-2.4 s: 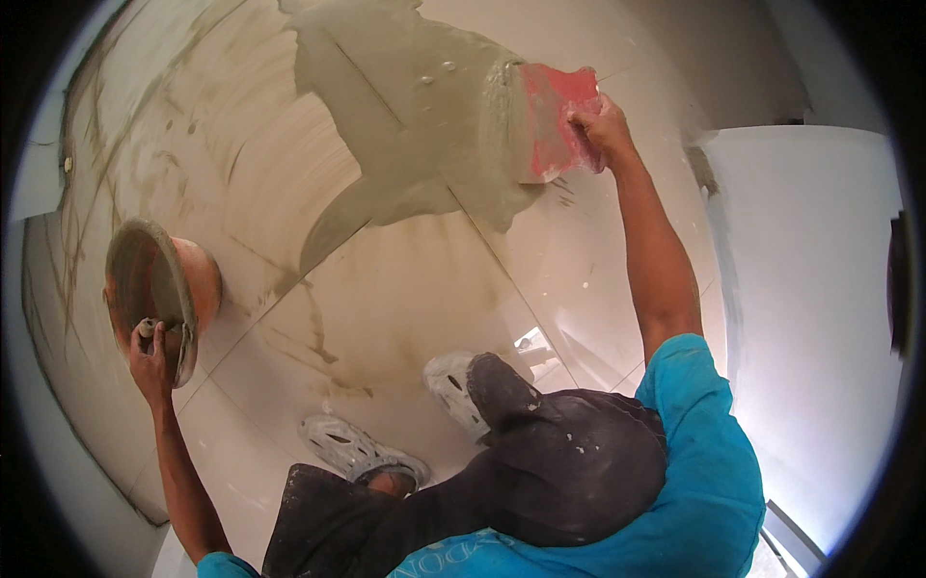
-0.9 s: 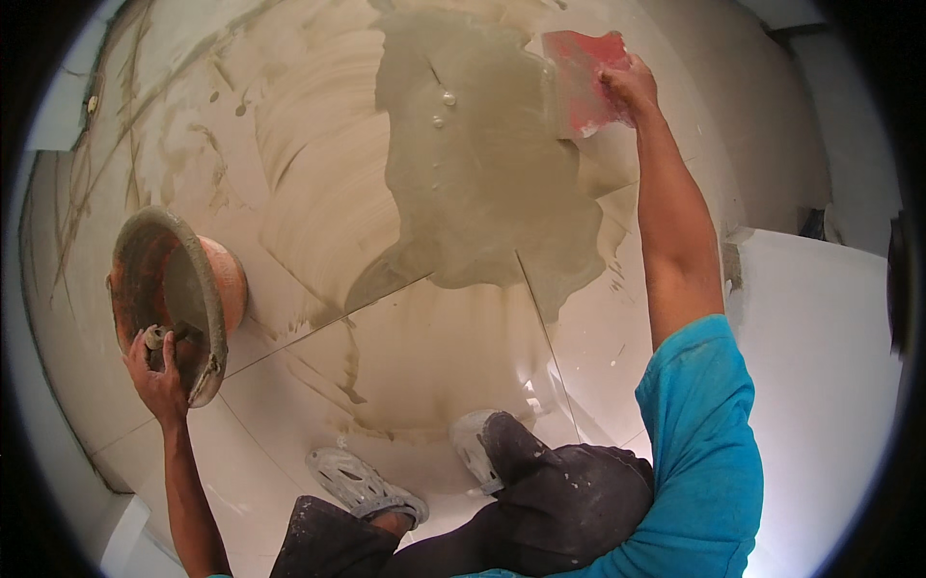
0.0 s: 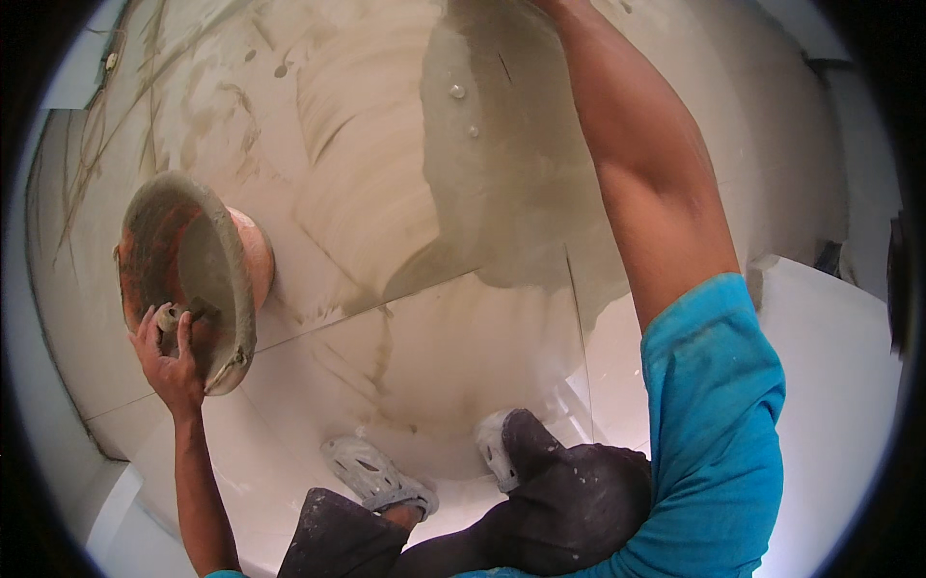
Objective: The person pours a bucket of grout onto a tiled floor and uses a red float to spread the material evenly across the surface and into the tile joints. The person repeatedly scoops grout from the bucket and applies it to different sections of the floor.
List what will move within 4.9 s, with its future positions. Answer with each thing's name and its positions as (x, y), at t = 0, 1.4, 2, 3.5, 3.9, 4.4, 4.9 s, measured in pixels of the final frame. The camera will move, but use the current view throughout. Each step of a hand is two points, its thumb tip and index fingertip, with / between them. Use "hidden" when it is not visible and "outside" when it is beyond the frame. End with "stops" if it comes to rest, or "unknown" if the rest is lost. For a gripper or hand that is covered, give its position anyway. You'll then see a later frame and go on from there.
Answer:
red grout float: hidden (396, 60) (632, 38) (539, 65) (514, 148) (375, 218) (507, 169)
left hand: (184, 320)/(167, 307) (186, 311)/(169, 301) (185, 309)/(167, 300) (182, 305)/(161, 295) (183, 301)/(165, 292) stops
right hand: outside (444, 33)/(434, 34) (635, 20)/(642, 26) (575, 83)/(573, 65) (532, 171)/(527, 143) (392, 208)/(397, 197) (515, 174)/(511, 159)

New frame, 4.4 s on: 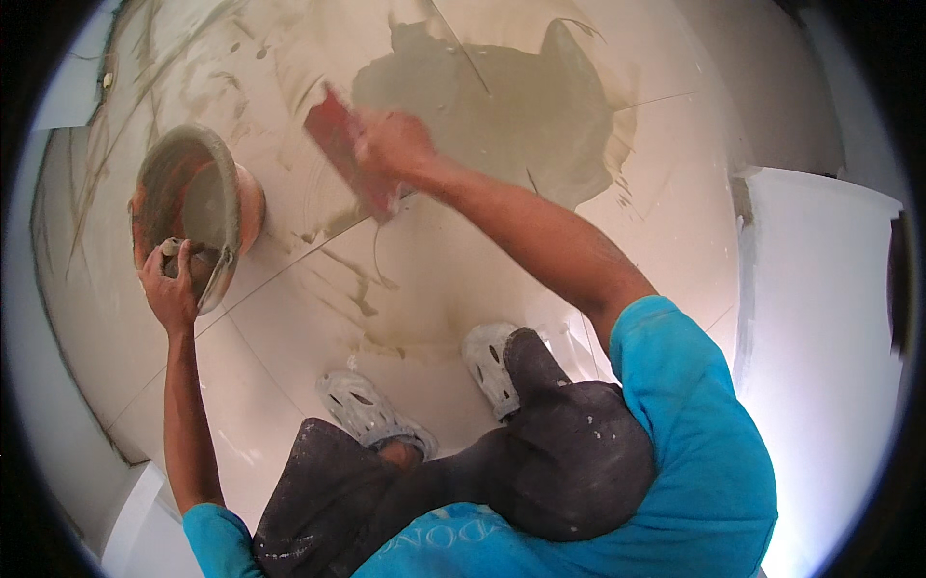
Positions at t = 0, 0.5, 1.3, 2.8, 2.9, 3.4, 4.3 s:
red grout float: (347, 150) (449, 85) (456, 138) (685, 159) (660, 129) (612, 79) (565, 53)
right hand: (360, 139)/(365, 131) (455, 87)/(452, 78) (478, 126)/(475, 117) (699, 161)/(707, 155) (674, 136)/(688, 127) (629, 77)/(642, 71) (586, 44)/(599, 32)

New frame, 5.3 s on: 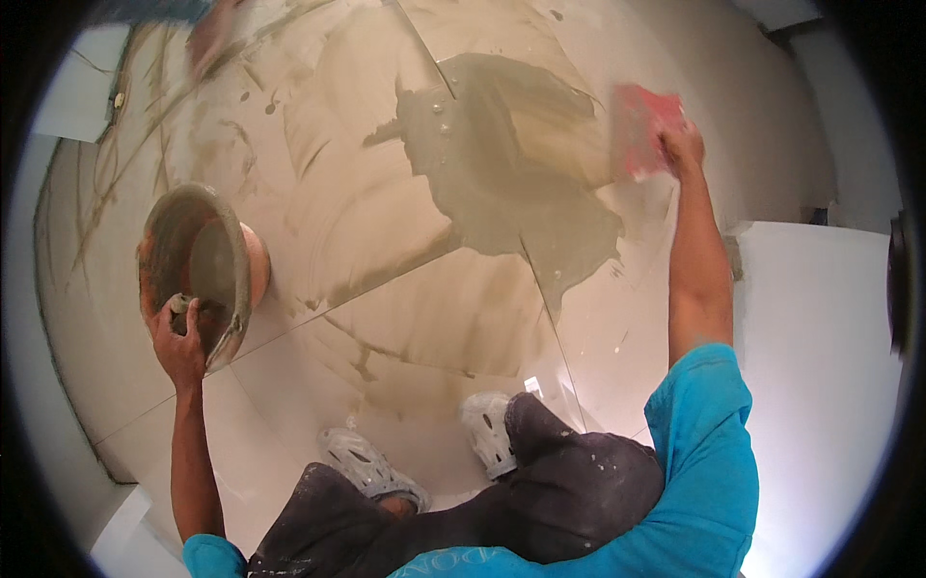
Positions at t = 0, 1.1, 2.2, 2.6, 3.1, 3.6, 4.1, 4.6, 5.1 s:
red grout float: (644, 131) (498, 65) (431, 111) (372, 317) (398, 225) (411, 151) (321, 164) (436, 90) (556, 60)
small grout-covered putty knife: (185, 306) (186, 306) (186, 305) (185, 307) (184, 307) (185, 305) (182, 308) (182, 307) (173, 292)
right hand: (652, 123)/(666, 116) (521, 37)/(527, 30) (447, 94)/(453, 79) (419, 329)/(398, 300) (375, 257)/(373, 228) (374, 163)/(385, 141) (321, 152)/(329, 132) (455, 65)/(465, 62) (570, 55)/(574, 51)

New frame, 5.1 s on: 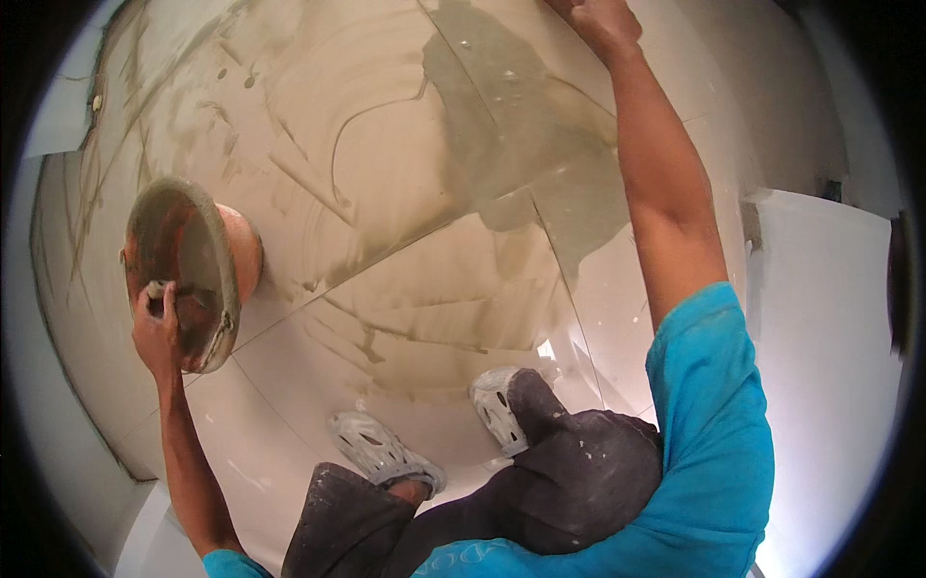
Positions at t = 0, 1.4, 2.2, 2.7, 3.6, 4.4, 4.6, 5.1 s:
red grout float: (561, 9) (491, 85) (586, 122) (681, 210) (511, 344) (491, 122) (528, 292) (500, 203)
small grout-covered putty knife: (162, 292) (193, 239) (184, 228) (180, 265) (166, 280) (190, 256) (167, 279) (184, 234)
left hand: (169, 288)/(157, 287) (203, 239)/(194, 226) (193, 230)/(181, 220) (174, 259)/(162, 254) (163, 274)/(155, 273) (193, 254)/(184, 248) (167, 269)/(160, 270) (190, 232)/(179, 225)
right hand: (578, 3)/outside (537, 104)/(518, 81) (595, 164)/(591, 144) (667, 227)/(676, 202) (553, 332)/(544, 327) (515, 117)/(508, 104) (575, 283)/(567, 276) (516, 182)/(504, 174)

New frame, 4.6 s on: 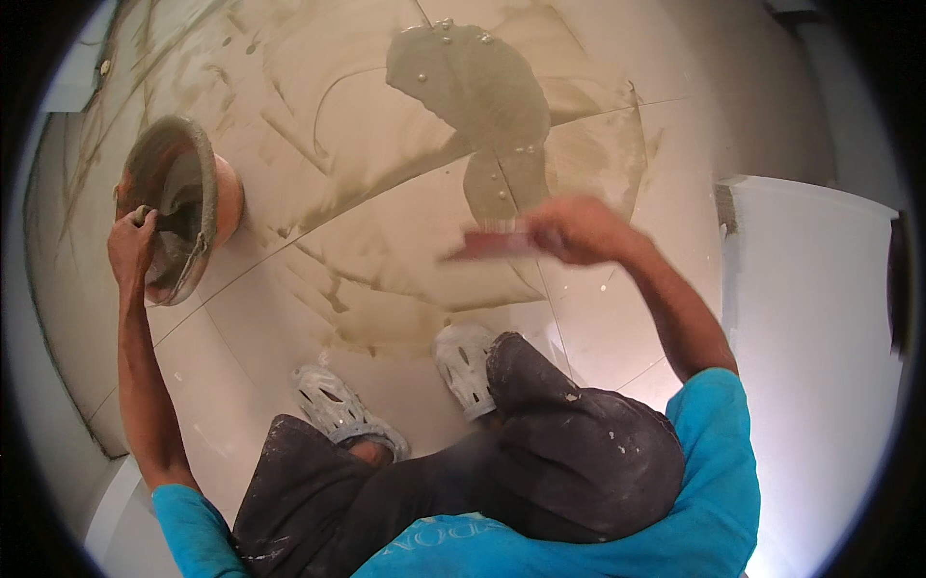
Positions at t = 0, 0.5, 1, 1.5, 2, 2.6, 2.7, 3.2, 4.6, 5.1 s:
red grout float: (495, 243) (472, 159) (417, 83) (480, 56) (611, 66) (498, 21) (546, 21) (436, 35) (617, 80) (522, 105)
small grout-covered putty knife: (156, 220) (179, 172) (154, 219) (177, 171) (155, 200) (179, 189) (172, 199) (172, 183) (174, 195) (182, 185)
left hand: (157, 208)/(151, 212) (184, 170)/(176, 165) (152, 208)/(143, 206) (180, 170)/(171, 162) (157, 193)/(146, 192) (176, 181)/(172, 181) (167, 186)/(163, 189) (176, 178)/(171, 173) (171, 192)/(163, 187) (190, 183)/(187, 180)
right hand: (541, 236)/(534, 229) (488, 139)/(477, 133) (437, 76)/(431, 68) (502, 44)/(510, 41) (615, 51)/(618, 42) outside outside (477, 15)/(463, 10) (630, 98)/(628, 79) (556, 133)/(559, 116)

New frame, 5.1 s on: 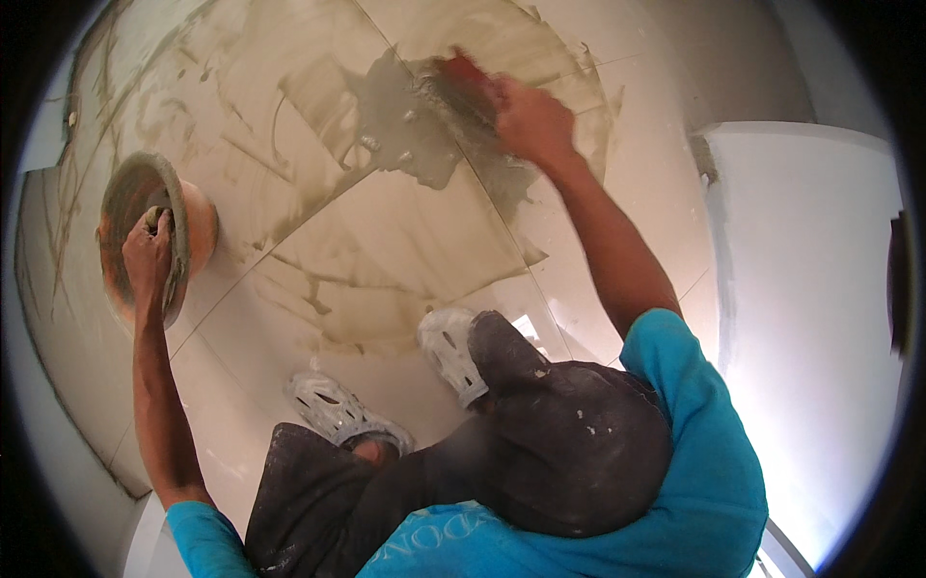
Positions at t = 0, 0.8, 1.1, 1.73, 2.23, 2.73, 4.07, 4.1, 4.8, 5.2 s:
red grout float: (469, 84) (543, 179) (536, 120) (400, 101) (389, 250) (336, 106) (388, 51) (380, 52) (386, 36) (462, 240)
small grout-covered putty knife: (155, 218) (148, 217) (147, 235) (151, 214) (141, 231) (144, 226) (146, 238) (145, 238) (146, 241) (148, 253)
left hand: (162, 215)/(159, 212) (151, 215)/(145, 208) (140, 229)/(135, 227) (156, 207)/(152, 202) (140, 225)/(135, 225) (142, 218)/(137, 219) (143, 232)/(143, 239) (143, 232)/(141, 237) (145, 232)/(144, 239) (144, 249)/(144, 254)
right hand: (507, 105)/(508, 88) (555, 191)/(561, 179) (554, 127)/(559, 111) (447, 122)/(429, 104) (398, 234)/(396, 229) (338, 81)/(342, 72) (381, 47)/(384, 35) (375, 48)/(378, 37) (400, 1)/(400, 2) (508, 239)/(483, 229)

